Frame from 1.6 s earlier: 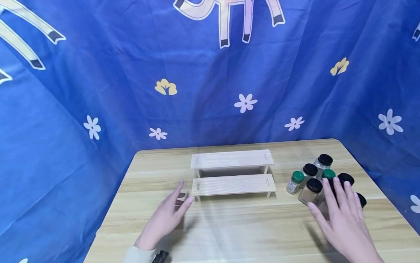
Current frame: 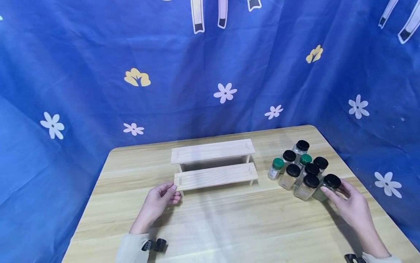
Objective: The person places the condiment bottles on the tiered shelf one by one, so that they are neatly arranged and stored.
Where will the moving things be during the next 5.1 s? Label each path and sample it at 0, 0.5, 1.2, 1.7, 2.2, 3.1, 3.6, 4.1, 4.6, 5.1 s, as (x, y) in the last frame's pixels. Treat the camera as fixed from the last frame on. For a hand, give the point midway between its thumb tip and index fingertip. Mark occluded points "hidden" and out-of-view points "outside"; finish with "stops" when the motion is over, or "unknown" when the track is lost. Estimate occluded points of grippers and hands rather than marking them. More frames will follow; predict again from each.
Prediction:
black-lidded jar of green herbs: (327, 188) (346, 168) (252, 152) (198, 150) (180, 145) stops
right hand: (318, 185) (340, 164) (242, 151) (183, 148) (165, 143) (186, 142) (237, 156) (282, 166) (306, 176) (300, 186)

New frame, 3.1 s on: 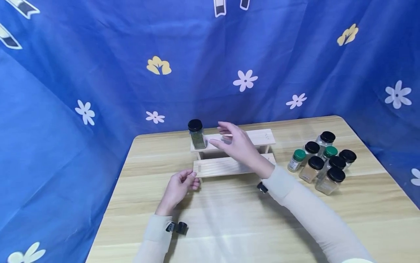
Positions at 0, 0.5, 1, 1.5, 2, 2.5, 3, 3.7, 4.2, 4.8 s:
black-lidded jar of brown spice: (330, 180) (330, 180) (330, 180) (330, 180) (329, 183) (320, 184) (292, 166) (235, 139) (218, 134) (215, 132)
right hand: (203, 132) (254, 147) (302, 160) (329, 172) (321, 181) (309, 182) (282, 166) (223, 137) (204, 130) (215, 131)

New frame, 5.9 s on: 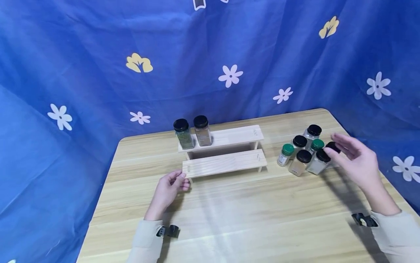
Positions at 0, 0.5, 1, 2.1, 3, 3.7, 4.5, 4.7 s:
black-lidded jar of gray powder: (331, 151) (331, 153) (331, 153) (316, 128) (229, 127) (220, 129) stops
right hand: (320, 143) (327, 152) (323, 155) (311, 126) (219, 122) (210, 124) (258, 125) (281, 129)

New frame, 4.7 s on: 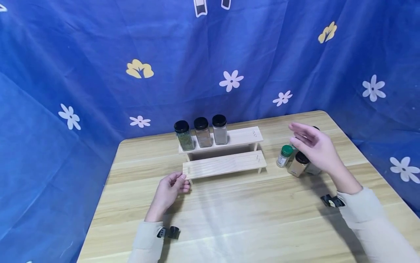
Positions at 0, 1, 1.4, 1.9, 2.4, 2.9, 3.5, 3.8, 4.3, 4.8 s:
black-lidded jar of off-white powder: (315, 166) (318, 162) (318, 163) (329, 152) (310, 137) (267, 128) (239, 129) stops
right hand: (281, 132) (310, 160) (312, 162) (321, 151) (304, 135) (258, 126) (228, 125) (226, 124) (243, 125) (285, 131)

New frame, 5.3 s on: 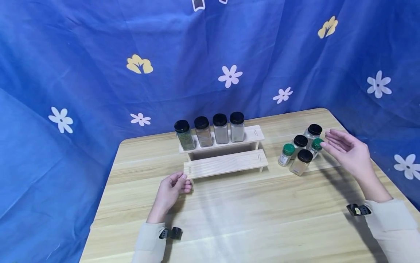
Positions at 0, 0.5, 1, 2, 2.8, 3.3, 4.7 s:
small green-capped shaker bottle: (315, 149) (316, 149) (316, 149) (306, 131) (255, 125) stops
right hand: (315, 139) (308, 147) (308, 148) (299, 126) (245, 119) (244, 121) (296, 158)

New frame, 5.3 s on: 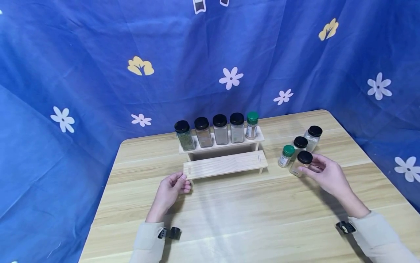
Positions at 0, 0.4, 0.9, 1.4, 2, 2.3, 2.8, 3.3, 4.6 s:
black-lidded jar of tan powder: (301, 164) (296, 168) (272, 171) (231, 167) (201, 164) (196, 163) stops
right hand: (293, 164) (288, 168) (262, 170) (221, 166) (187, 163) (182, 162) (191, 158) (234, 153) (277, 149)

